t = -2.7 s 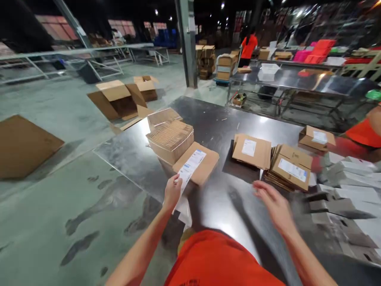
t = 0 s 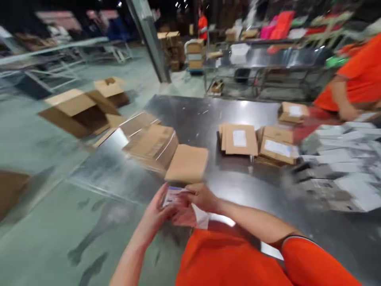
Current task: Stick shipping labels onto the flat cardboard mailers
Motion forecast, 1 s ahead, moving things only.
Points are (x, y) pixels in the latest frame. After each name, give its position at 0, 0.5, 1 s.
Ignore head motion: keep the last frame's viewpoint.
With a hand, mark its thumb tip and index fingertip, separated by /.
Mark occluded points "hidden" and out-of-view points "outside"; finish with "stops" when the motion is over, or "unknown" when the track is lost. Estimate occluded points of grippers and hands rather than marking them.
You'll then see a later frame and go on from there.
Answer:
strip of shipping labels: (179, 203) (162, 215) (121, 218)
left hand: (175, 207)/(169, 191) (162, 212)/(167, 198) (120, 212)/(124, 211)
right hand: (174, 198)/(182, 207) (161, 202)/(171, 211) (157, 210)/(160, 211)

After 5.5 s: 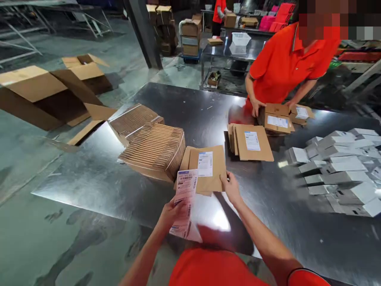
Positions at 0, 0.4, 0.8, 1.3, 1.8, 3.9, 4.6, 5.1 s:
strip of shipping labels: (185, 202) (198, 209) (191, 217) (193, 194) (184, 225) (207, 214) (233, 231) (223, 207)
flat cardboard mailer: (206, 168) (253, 143) (254, 141) (254, 141) (254, 141) hidden hidden hidden
left hand: (187, 200)/(187, 197) (201, 213)/(200, 218) (191, 211)/(189, 200) (190, 207)/(188, 207) (182, 228)/(184, 234) (205, 225)/(200, 231) (233, 222)/(225, 227) (222, 222)/(218, 223)
right hand: (222, 172)/(223, 172) (240, 156)/(243, 143) (194, 204)/(197, 208) (200, 165)/(201, 157) (195, 165)/(197, 152) (238, 186)/(242, 181) (233, 221)/(236, 227) (230, 181)/(231, 171)

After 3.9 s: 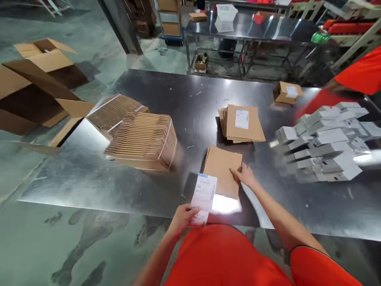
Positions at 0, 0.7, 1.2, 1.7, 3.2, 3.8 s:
strip of shipping labels: (203, 199) (229, 210) (218, 191) (204, 190) (224, 197) (202, 196)
left hand: (202, 208)/(198, 215) (229, 203)/(222, 208) (219, 204)/(216, 206) (204, 197)/(206, 194) (224, 202)/(218, 208) (203, 209)/(205, 206)
right hand: (231, 170)/(235, 165) (228, 202)/(231, 206) (223, 167)/(224, 157) (217, 168)/(220, 157) (227, 178)/(228, 180) (213, 170)/(215, 159)

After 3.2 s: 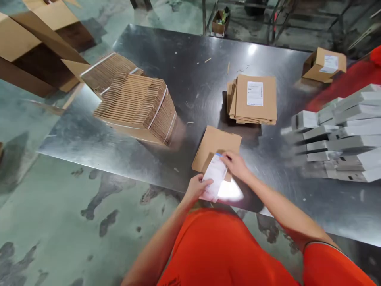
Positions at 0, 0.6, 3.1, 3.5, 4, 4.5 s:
strip of shipping labels: (214, 176) (193, 172) (195, 166) (214, 194) (207, 185) (204, 185)
left hand: (212, 181)/(205, 185) (190, 183)/(194, 182) (200, 161)/(199, 165) (215, 199)/(212, 184) (204, 183)/(204, 176) (201, 183)/(200, 185)
right hand: (220, 158)/(221, 161) (208, 149)/(212, 138) (221, 149)/(231, 138) (216, 175)/(217, 177) (222, 173)/(228, 157) (217, 167)/(221, 155)

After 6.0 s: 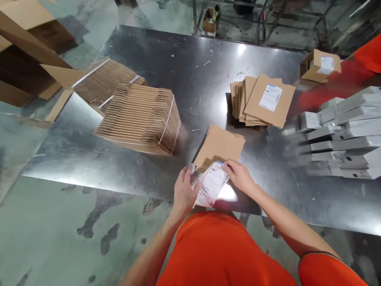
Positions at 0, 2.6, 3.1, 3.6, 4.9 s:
strip of shipping labels: (211, 184) (213, 200) (217, 180) (207, 205) (224, 191)
left hand: (199, 183)/(196, 173) (209, 196)/(207, 201) (217, 196)/(215, 195) (208, 209)/(207, 210) (225, 199)/(219, 203)
right hand: (222, 167)/(224, 171) (218, 191)/(218, 192) (222, 157)/(223, 148) (217, 158)/(218, 144) (229, 177)/(226, 169)

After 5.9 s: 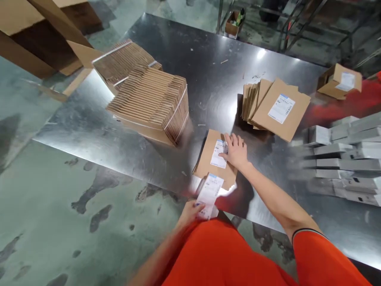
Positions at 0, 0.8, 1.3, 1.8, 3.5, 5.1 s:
strip of shipping labels: (208, 195) (211, 181) (222, 189) (218, 189) (220, 188) hidden
flat cardboard mailer: (218, 159) (233, 148) (283, 110) (283, 110) hidden hidden
left hand: (206, 203)/(203, 209) (211, 186)/(210, 181) unknown
right hand: (220, 153)/(224, 136) (255, 161)/(261, 150) (234, 170)/(232, 160) (224, 173)/(224, 176) (241, 161)/(241, 147) unknown

